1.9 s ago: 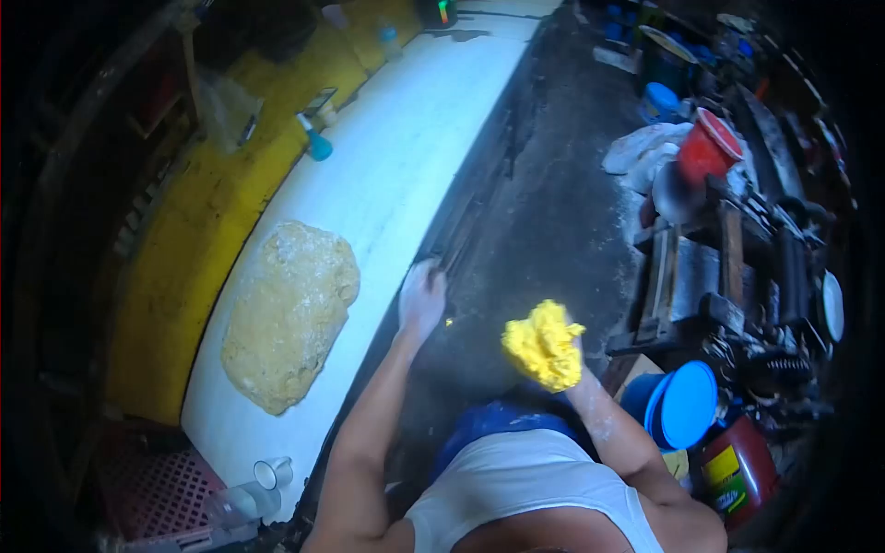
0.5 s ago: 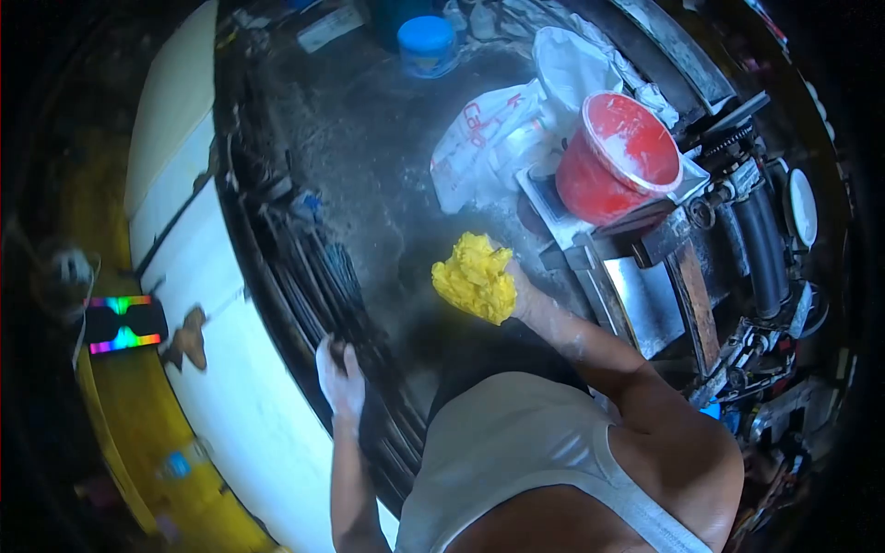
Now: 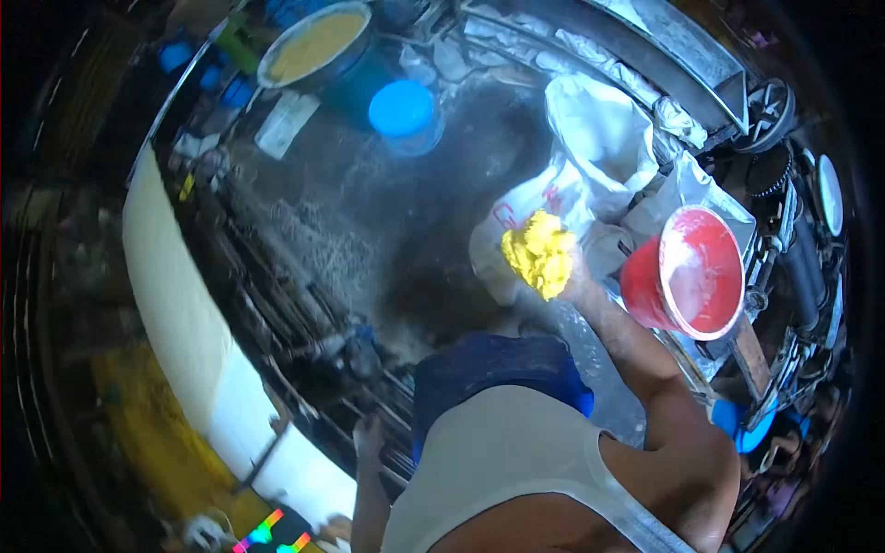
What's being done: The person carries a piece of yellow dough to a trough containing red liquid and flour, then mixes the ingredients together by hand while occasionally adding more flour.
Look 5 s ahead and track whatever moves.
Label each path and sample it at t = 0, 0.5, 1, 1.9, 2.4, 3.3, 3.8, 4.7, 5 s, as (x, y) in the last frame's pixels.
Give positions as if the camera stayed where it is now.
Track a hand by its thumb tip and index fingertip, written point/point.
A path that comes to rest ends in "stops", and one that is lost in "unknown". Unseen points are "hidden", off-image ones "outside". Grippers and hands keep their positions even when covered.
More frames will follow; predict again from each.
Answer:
yellow dough lump: (539, 254) (478, 171) (509, 100) outside outside stops
left hand: (379, 416)/(378, 416) (309, 214)/(310, 216) (333, 136)/(334, 138) outside stops
right hand: (554, 226)/(533, 227) (512, 163)/(494, 154) (538, 105)/(523, 91) outside outside/(570, 0) (516, 16)/(520, 23) (526, 10)/(532, 14) (516, 22)/(522, 27) (531, 19)/(533, 21)

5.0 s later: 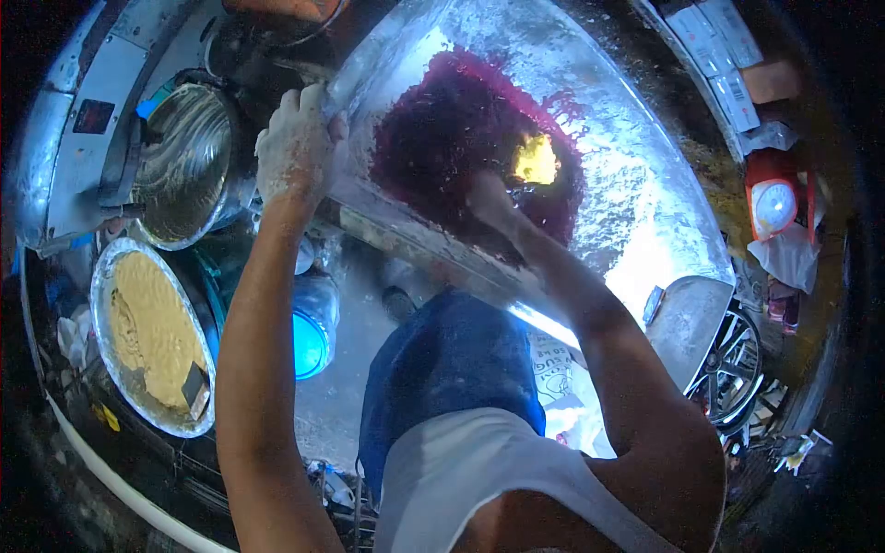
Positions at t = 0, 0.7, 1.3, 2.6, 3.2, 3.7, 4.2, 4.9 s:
red weighing scale bowl: (813, 205) (813, 205) (813, 205) (813, 205) (813, 205) (813, 205) (810, 198) (814, 162)
left hand: (336, 116)/(317, 94) (333, 117)/(316, 87) (335, 117)/(314, 92) (335, 114)/(313, 85) (333, 109)/(308, 84) (529, 114)/(526, 79) (800, 218)/(808, 181) (812, 188)/(818, 165)
right hand: (471, 196)/(475, 196) (416, 154)/(429, 158) (467, 198)/(464, 208) (483, 229)/(483, 229) (474, 226)/(475, 227) (490, 219)/(490, 214) (495, 220)/(492, 217) (497, 217)/(492, 213)

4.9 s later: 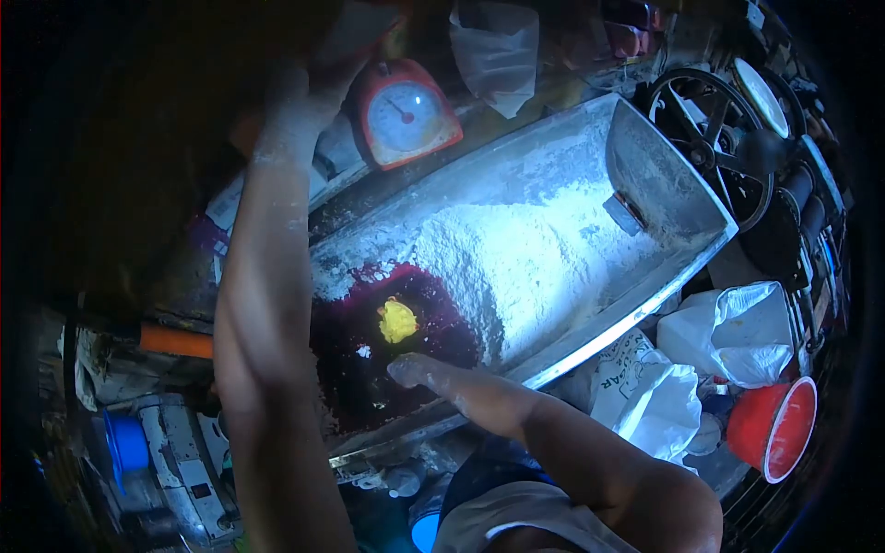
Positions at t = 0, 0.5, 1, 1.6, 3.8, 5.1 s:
red weighing scale bowl: (355, 33) (327, 230) (309, 358) (298, 349) (429, 10) (429, 10)
left hand: (362, 55)/(345, 38) (321, 269)/(309, 247) (292, 367)/(300, 359) (288, 365)/(276, 353) unknown

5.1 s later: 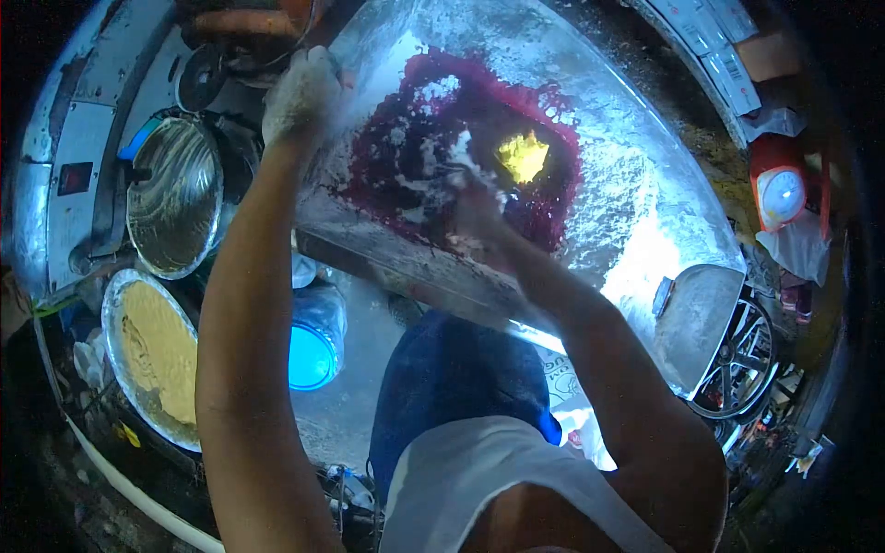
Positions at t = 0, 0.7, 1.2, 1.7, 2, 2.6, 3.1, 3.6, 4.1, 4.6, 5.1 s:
yellow dough lump: (523, 156) (523, 156) (523, 156) (508, 154) (482, 144) (514, 158) (527, 177) (532, 158) (526, 175) (523, 164) (514, 142)
right hand: (465, 190)/(456, 166) (420, 162)/(422, 156) (430, 188)/(431, 186) (532, 170)/(541, 162) (493, 207)/(493, 201) (462, 170)/(460, 169) (470, 162)/(471, 160) (467, 132)/(467, 135) (442, 161)/(447, 161) (426, 175)/(427, 166) (433, 113)/(438, 107)

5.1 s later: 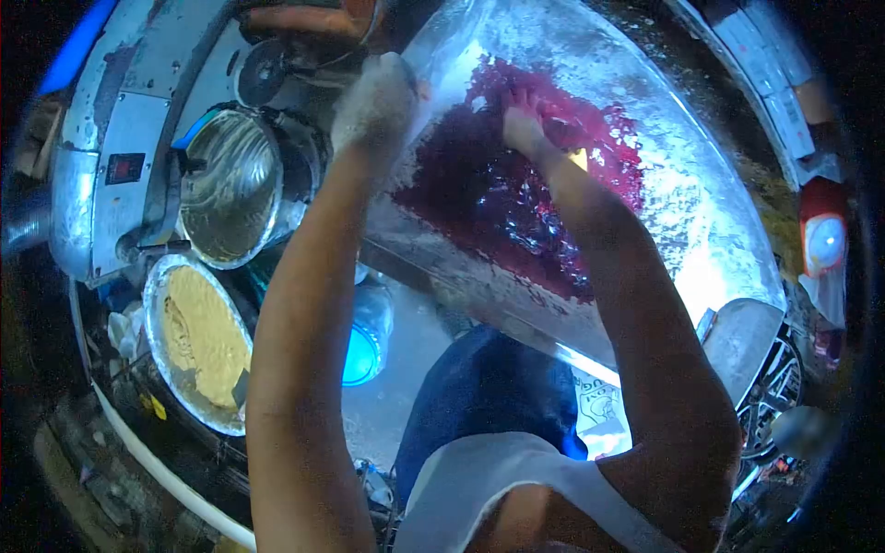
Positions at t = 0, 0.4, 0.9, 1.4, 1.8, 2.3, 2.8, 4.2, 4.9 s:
yellow dough lump: (575, 160) (569, 175) (558, 160) (553, 159) (544, 155) (528, 153) (526, 159) (534, 149) (534, 149)
right hand: (498, 125)/(502, 119) (485, 201)/(484, 195) (472, 140)/(476, 130) (474, 134)/(474, 135) (472, 203)/(472, 180) (453, 189)/(453, 161) (425, 186)/(425, 169) (581, 181)/(581, 184) (575, 177)/(578, 178)

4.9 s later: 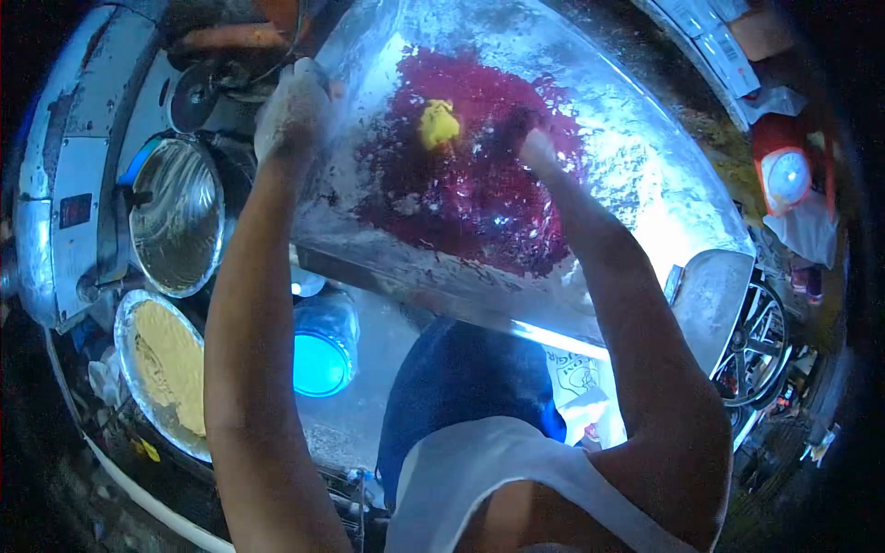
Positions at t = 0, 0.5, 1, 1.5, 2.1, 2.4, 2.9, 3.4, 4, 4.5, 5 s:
yellow dough lump: (438, 124) (438, 124) (438, 124) (438, 124) (438, 124) (511, 157) (508, 159) (534, 168) (533, 191) (522, 190) (520, 201)
right hand: (515, 154)/(519, 155) (478, 208)/(483, 209) (518, 180)/(522, 180) (517, 191)/(519, 195) (488, 222)/(487, 219) (538, 162)/(537, 155) (519, 235)/(519, 233) (503, 213)/(501, 214) (467, 155)/(469, 160) (444, 188)/(449, 192) (448, 187)/(452, 188)

